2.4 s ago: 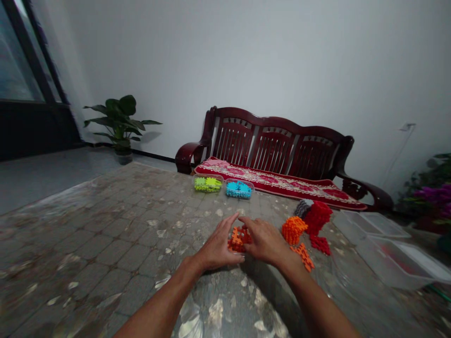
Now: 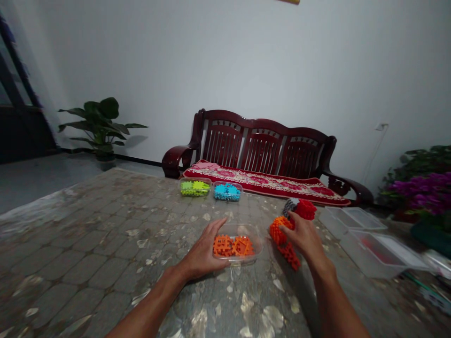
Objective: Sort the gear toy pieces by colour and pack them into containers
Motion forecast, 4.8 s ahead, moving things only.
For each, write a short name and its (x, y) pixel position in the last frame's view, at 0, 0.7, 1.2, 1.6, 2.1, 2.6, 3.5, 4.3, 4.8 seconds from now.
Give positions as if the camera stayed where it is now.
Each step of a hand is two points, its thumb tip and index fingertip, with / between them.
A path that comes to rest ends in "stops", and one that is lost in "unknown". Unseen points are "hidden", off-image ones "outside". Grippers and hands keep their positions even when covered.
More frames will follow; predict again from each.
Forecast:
orange gear piece: (283, 223) (261, 226) (243, 244) (243, 244) (243, 244) hidden hidden hidden hidden
orange gear piece: hidden hidden hidden (283, 223) (271, 221) (221, 244) stops
orange gear piece: hidden hidden hidden hidden hidden hidden (288, 251) (286, 251) (238, 241)
right hand: (283, 225)/(286, 212) (267, 233)/(263, 221) (272, 229)/(263, 219) (284, 229)/(288, 218) (272, 227)/(272, 215) (246, 235)/(242, 224) unknown

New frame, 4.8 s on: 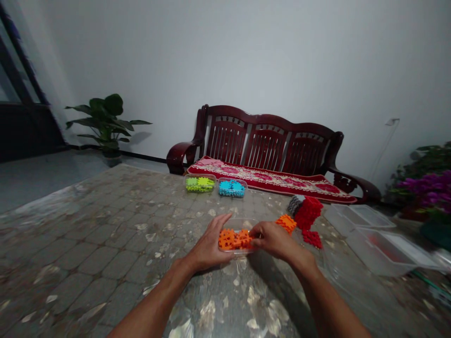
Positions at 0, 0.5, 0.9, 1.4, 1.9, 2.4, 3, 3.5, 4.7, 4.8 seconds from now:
orange gear piece: (298, 258) (298, 258) (289, 249) (271, 260) (269, 256) (277, 242) (238, 230) (238, 230) hidden hidden
orange gear piece: hidden hidden hidden hidden (287, 221) (287, 221) (287, 221) (285, 221) (240, 231) (247, 236)
right hand: (258, 243)/(251, 243) (287, 239)/(285, 245) (293, 255)/(294, 252) (281, 261)/(271, 252) (280, 261)/(273, 257) (281, 244)/(283, 246) (251, 229)/(246, 231) (289, 217)/(291, 212) (247, 234)/(239, 219) (253, 228)/(246, 217)

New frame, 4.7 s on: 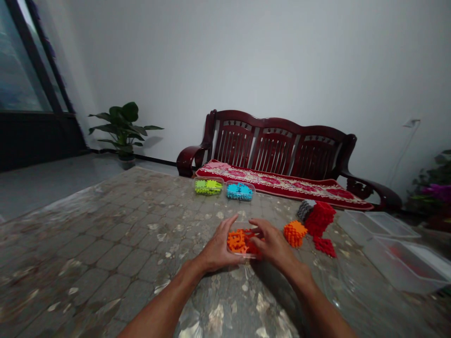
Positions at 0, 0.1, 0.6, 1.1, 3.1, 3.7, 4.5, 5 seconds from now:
orange gear piece: (249, 235) (256, 241) (256, 241) (256, 241) hidden hidden hidden hidden
right hand: (255, 239)/(247, 222) (262, 233)/(255, 221) (298, 233)/(302, 222) (304, 228)/(305, 218) unknown

